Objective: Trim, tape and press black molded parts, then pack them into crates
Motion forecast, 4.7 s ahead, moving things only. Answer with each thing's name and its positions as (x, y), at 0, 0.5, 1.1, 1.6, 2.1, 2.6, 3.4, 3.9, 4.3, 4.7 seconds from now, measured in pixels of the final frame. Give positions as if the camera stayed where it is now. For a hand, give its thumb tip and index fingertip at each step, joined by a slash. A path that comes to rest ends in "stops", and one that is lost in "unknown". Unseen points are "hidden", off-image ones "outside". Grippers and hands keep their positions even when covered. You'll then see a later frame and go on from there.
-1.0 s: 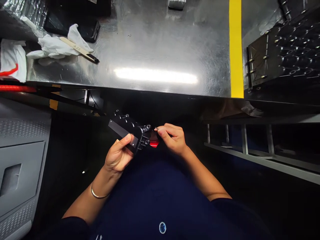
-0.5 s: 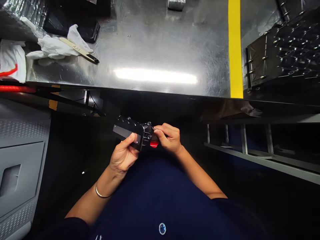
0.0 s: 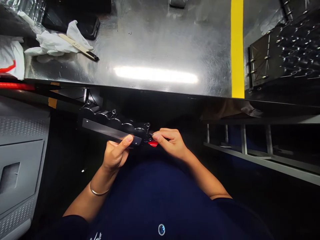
black molded part with tape strip: (113, 128) (116, 130) (119, 127) (135, 131) (138, 132) (144, 95) (168, 45) stops
slim metal utility knife: hidden hidden (171, 136) (178, 126) (178, 131) (179, 103) (204, 55) (206, 68) stops
white fabric glove: (57, 42) (57, 42) (57, 42) (57, 42) (57, 42) (57, 42) outside (120, 50) (115, 61) (117, 66)
left hand: (133, 136)/(134, 138) (135, 137)/(136, 139) (138, 134)/(140, 134) (142, 138)/(141, 138) (146, 139)/(146, 138) (150, 100)/(153, 106) outside (108, 49)/(105, 47) (106, 72)/(107, 77) (109, 82)/(111, 84)
right hand: (153, 135)/(150, 142) (154, 129)/(152, 131) (153, 132)/(153, 137) (154, 155)/(162, 142) (156, 153)/(168, 145) (163, 104)/(161, 109) (194, 54)/(190, 54) (119, 41)/(118, 48) (111, 89)/(109, 81) (120, 74)/(120, 79)

